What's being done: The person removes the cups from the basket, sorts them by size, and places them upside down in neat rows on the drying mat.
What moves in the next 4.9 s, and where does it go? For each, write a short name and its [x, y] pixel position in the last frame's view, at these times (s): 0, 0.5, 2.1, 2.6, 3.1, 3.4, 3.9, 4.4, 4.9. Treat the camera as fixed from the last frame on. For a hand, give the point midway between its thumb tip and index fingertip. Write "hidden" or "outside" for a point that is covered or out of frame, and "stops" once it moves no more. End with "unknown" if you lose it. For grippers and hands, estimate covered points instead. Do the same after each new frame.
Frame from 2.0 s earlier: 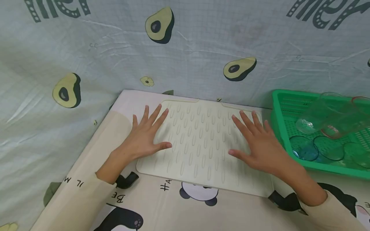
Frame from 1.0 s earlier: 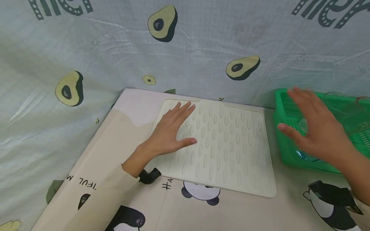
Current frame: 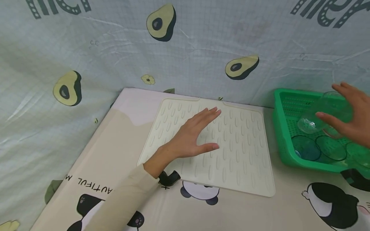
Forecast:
tall clear glass: [319, 114] [319, 114] hidden hidden [304, 116] [296, 119] [295, 124] [283, 123] [258, 125]

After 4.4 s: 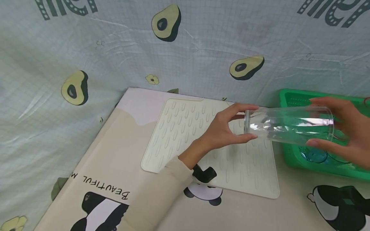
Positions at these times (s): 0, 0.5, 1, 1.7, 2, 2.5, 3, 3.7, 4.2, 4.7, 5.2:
tall clear glass: [289, 124] [265, 125] [251, 127] [249, 129] [250, 129] [250, 128] [242, 117] [224, 104] [208, 92] [195, 88] [185, 91]
left hand: [252, 124] [242, 113] [245, 113] [251, 117] [254, 118] [249, 113] [209, 117] [159, 133] [154, 144] [153, 148] [151, 148]
right hand: [309, 123] [278, 134] [258, 140] [250, 141] [252, 142] [252, 140] [247, 128] [227, 114] [212, 103] [197, 96] [185, 97]

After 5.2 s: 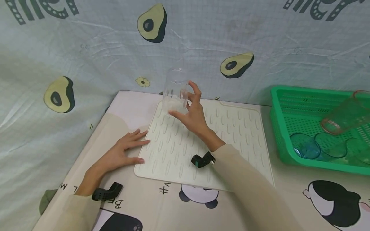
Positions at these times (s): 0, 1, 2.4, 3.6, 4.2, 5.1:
tall clear glass: [176, 92] [169, 99] [166, 100] [177, 98] stops
right hand: [177, 98] [170, 103] [167, 104] [177, 102] [179, 102] [195, 90]

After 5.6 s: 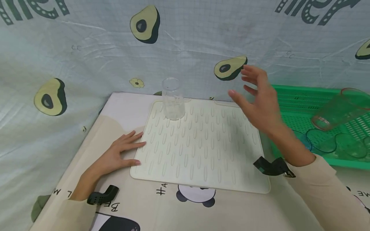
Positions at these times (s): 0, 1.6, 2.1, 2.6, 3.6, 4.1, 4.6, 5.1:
tall pink glass: [338, 110] [338, 110] [338, 110] [338, 110] [334, 111] [331, 104] [325, 93] [306, 93]
right hand: [234, 80] [341, 85] unknown

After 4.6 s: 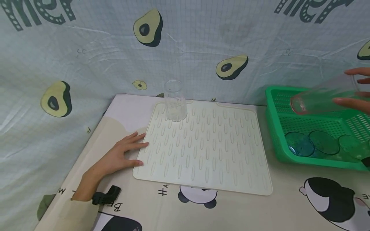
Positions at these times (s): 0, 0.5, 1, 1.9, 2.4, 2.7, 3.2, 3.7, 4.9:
tall pink glass: [325, 96] [302, 96] [269, 106] [226, 121] [218, 123] [216, 125] [213, 127] [211, 128] [211, 120]
left hand: [144, 154] [155, 147] [175, 137] [198, 130] [194, 131] [191, 128] [186, 120] [190, 119] [189, 111]
right hand: [339, 82] [317, 87] [285, 105] [234, 120] [229, 123] [227, 127] [219, 136] [217, 138] [217, 129]

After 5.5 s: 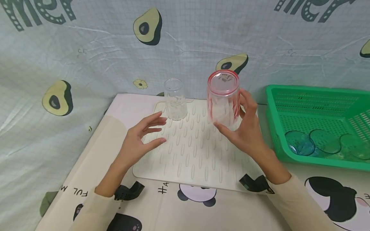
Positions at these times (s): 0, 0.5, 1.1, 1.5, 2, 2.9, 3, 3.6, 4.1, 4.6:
tall pink glass: [224, 99] [227, 92] [222, 96] [219, 99] [219, 102] [216, 104] [216, 104] [216, 105] [216, 105] [218, 103]
left hand: [161, 127] [147, 145] [143, 153] stops
right hand: [225, 109] [226, 102] [222, 103] [219, 105] [218, 108] stops

